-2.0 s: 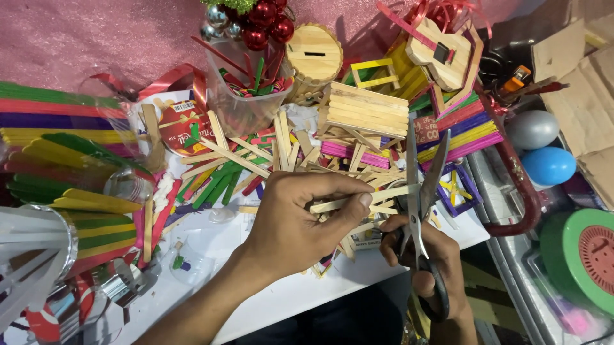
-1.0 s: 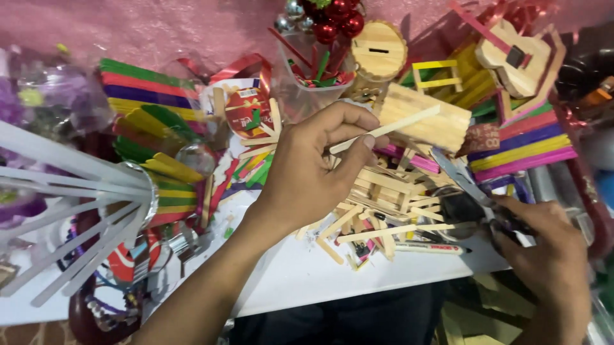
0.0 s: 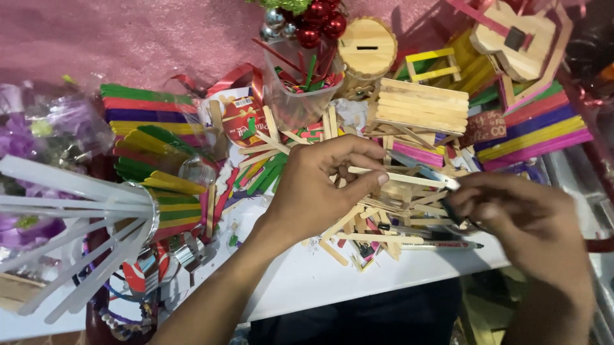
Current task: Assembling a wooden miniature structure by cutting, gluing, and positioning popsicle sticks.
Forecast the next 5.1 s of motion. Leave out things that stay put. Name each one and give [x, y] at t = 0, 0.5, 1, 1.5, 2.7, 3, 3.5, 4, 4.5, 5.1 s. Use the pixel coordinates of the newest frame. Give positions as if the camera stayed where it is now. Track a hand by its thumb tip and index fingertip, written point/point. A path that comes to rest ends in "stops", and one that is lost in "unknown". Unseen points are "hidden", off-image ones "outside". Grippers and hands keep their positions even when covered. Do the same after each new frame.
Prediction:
black-handled scissors: [451, 188] [464, 188] stops
plain wooden popsicle stick: [397, 178] [417, 182] [389, 193] [407, 183] [426, 194] [425, 192] [430, 191] [434, 194] [437, 189] [411, 158]
popsicle-stick miniature with cross-braced legs: [386, 194] [375, 190] [380, 192] [388, 184] [433, 183] [433, 182] [434, 184] [437, 187] [417, 183] [386, 147]
left hand: [384, 177]/[384, 158] [336, 161]/[343, 145] [352, 182]/[348, 169] [365, 171]/[363, 160] [379, 185]/[393, 151] [384, 186]/[397, 152] [381, 181]/[394, 148] [386, 184]/[401, 150] [393, 183]/[393, 143] [371, 160]/[364, 120]
right hand: [474, 210]/[463, 187] [453, 197]/[447, 203] [422, 203]/[423, 217] [452, 195]/[445, 201] [470, 200]/[465, 192] [469, 196]/[462, 189] [472, 196]/[484, 189] [487, 195]/[486, 182] [494, 196]/[489, 176] [554, 218]/[545, 212]

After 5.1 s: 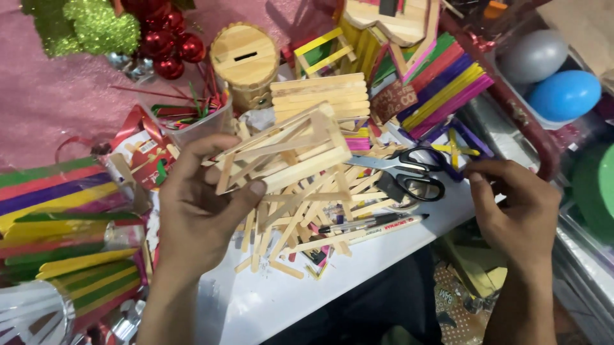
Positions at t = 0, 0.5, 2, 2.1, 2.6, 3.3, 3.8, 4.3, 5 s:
plain wooden popsicle stick: [303, 168] [299, 158] [254, 132] [254, 133] [252, 142] [282, 153] [297, 166] [326, 199] [332, 213]
popsicle-stick miniature with cross-braced legs: [286, 158] [280, 150] [233, 128] [234, 129] [224, 145] [259, 145] [275, 156] [314, 190] [318, 199]
white glue bottle with long nozzle: hidden hidden hidden hidden hidden [405, 153] [440, 143] [534, 141] [544, 186]
left hand: [262, 183]/[238, 145] [255, 180]/[225, 139] [208, 168]/[159, 133] [209, 174]/[160, 134] [185, 196]/[113, 146] [234, 184]/[193, 144] [251, 195]/[213, 152] [277, 208]/[259, 167] [284, 211]/[274, 166]
right hand: [477, 174]/[468, 170] [490, 171]/[487, 164] [418, 202]/[418, 198] [372, 216]/[369, 212] [224, 251]/[218, 217] [403, 185]/[395, 151] [445, 176]/[432, 142] [540, 164]/[534, 126] [585, 187]/[582, 165]

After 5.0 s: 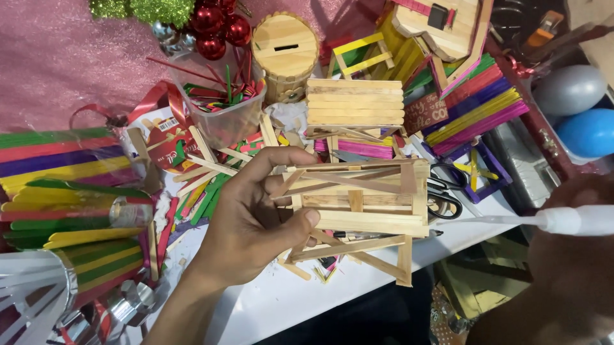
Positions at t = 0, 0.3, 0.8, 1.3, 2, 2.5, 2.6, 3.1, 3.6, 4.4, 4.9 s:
plain wooden popsicle stick: [369, 220] [369, 222] [368, 221] [367, 220] [369, 220] [368, 223] [368, 224] [364, 231] [348, 223] hidden hidden
popsicle-stick miniature with cross-braced legs: [356, 205] [355, 206] [353, 205] [353, 204] [354, 204] [360, 210] [361, 212] [359, 221] [332, 210] [338, 229] [338, 225]
white glue bottle with long nozzle: [576, 220] [571, 229] [575, 248] [574, 254] [596, 207] [465, 175] [444, 171] [400, 168] [443, 172] [546, 250] [539, 249]
left hand: [320, 212]/[313, 165] [319, 213]/[314, 166] [316, 213]/[312, 164] [315, 214]/[310, 164] [317, 213]/[311, 165] [319, 220]/[317, 171] [316, 226]/[318, 173] [333, 236]/[326, 178] [334, 227]/[311, 180] [333, 249]/[311, 177] [334, 240]/[314, 175]
right hand: outside [608, 233]/[605, 212] [560, 269]/[580, 233] [590, 244]/[579, 251] [603, 227]/[608, 199] [472, 220]/[452, 189] [442, 234]/[426, 192] [393, 223]/[393, 222] [435, 214]/[418, 203] [547, 247]/[542, 230] [555, 253]/[552, 235]

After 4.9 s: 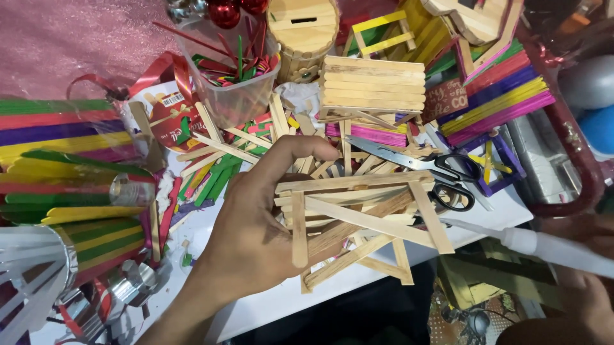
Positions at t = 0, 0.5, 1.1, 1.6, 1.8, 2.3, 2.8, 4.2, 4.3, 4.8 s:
popsicle-stick miniature with cross-braced legs: [357, 218] [356, 217] [354, 216] [350, 203] [349, 202] [354, 210] [351, 210] [350, 211] [354, 212] [359, 223]
white glue bottle with long nozzle: [549, 249] [548, 257] [550, 251] [550, 254] [549, 254] [552, 253] [556, 245] [585, 205] [533, 185] [388, 172]
left hand: [352, 234]/[333, 164] [355, 231]/[334, 163] [350, 226]/[331, 162] [346, 218]/[326, 159] [346, 219]/[326, 159] [348, 225]/[329, 163] [348, 226]/[325, 164] [345, 226]/[324, 164] [348, 231]/[328, 166] [360, 238]/[340, 171]
right hand: [565, 254]/[563, 236] [552, 295]/[558, 238] [567, 263]/[572, 245] [570, 264]/[570, 240] [568, 272]/[562, 241] [568, 268]/[568, 237] [571, 254]/[564, 231] [578, 223]/[598, 191] [535, 198]/[563, 187] [380, 235]/[377, 209]

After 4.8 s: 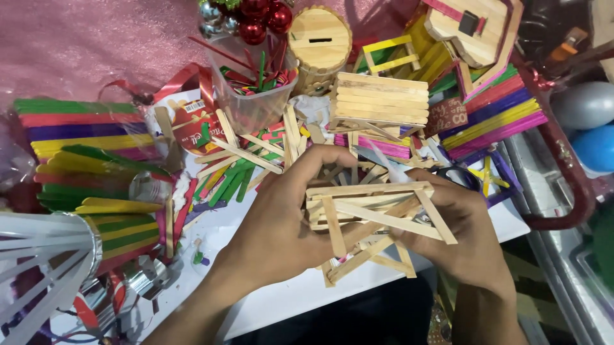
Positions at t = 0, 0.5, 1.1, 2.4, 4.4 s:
popsicle-stick miniature with cross-braced legs: [370, 218] [392, 152] [347, 151] [346, 200] [357, 224]
white glue bottle with long nozzle: [397, 174] hidden hidden [541, 185] [502, 173]
left hand: [372, 230]/[356, 170] [346, 251]/[336, 127] [332, 191]/[300, 109] [320, 213]/[329, 135] [330, 228]/[351, 180]
right hand: [389, 232]/[386, 208] [395, 198]/[385, 160] [349, 195]/[348, 176] [520, 193]/[489, 209] [510, 195]/[518, 170]

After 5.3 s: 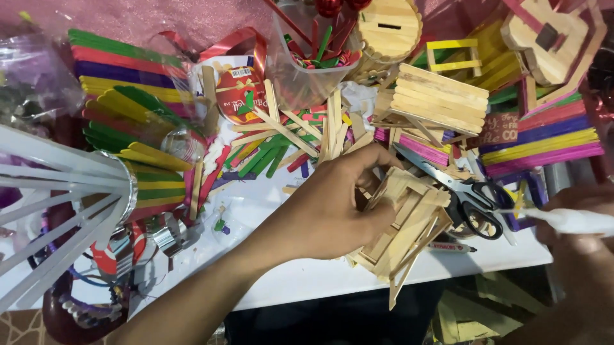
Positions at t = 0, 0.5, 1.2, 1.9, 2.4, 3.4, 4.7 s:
popsicle-stick miniature with cross-braced legs: [403, 228] [397, 252] [387, 261] [392, 252] [416, 190] [425, 164] [346, 182]
white glue bottle with long nozzle: [580, 222] [531, 222] [504, 228] [513, 183] [555, 151] [504, 197] [553, 234]
left hand: [396, 205]/[396, 175] [387, 228]/[399, 197] [393, 239]/[392, 216] [388, 224]/[392, 191] [397, 172]/[395, 146] [392, 161]/[386, 126] [337, 225]/[347, 140]
right hand: [568, 222]/[551, 218] [542, 223]/[531, 197] [512, 239]/[505, 213] [517, 194]/[528, 170] [549, 175]/[549, 140] [456, 193]/[474, 176] [508, 233]/[529, 185]

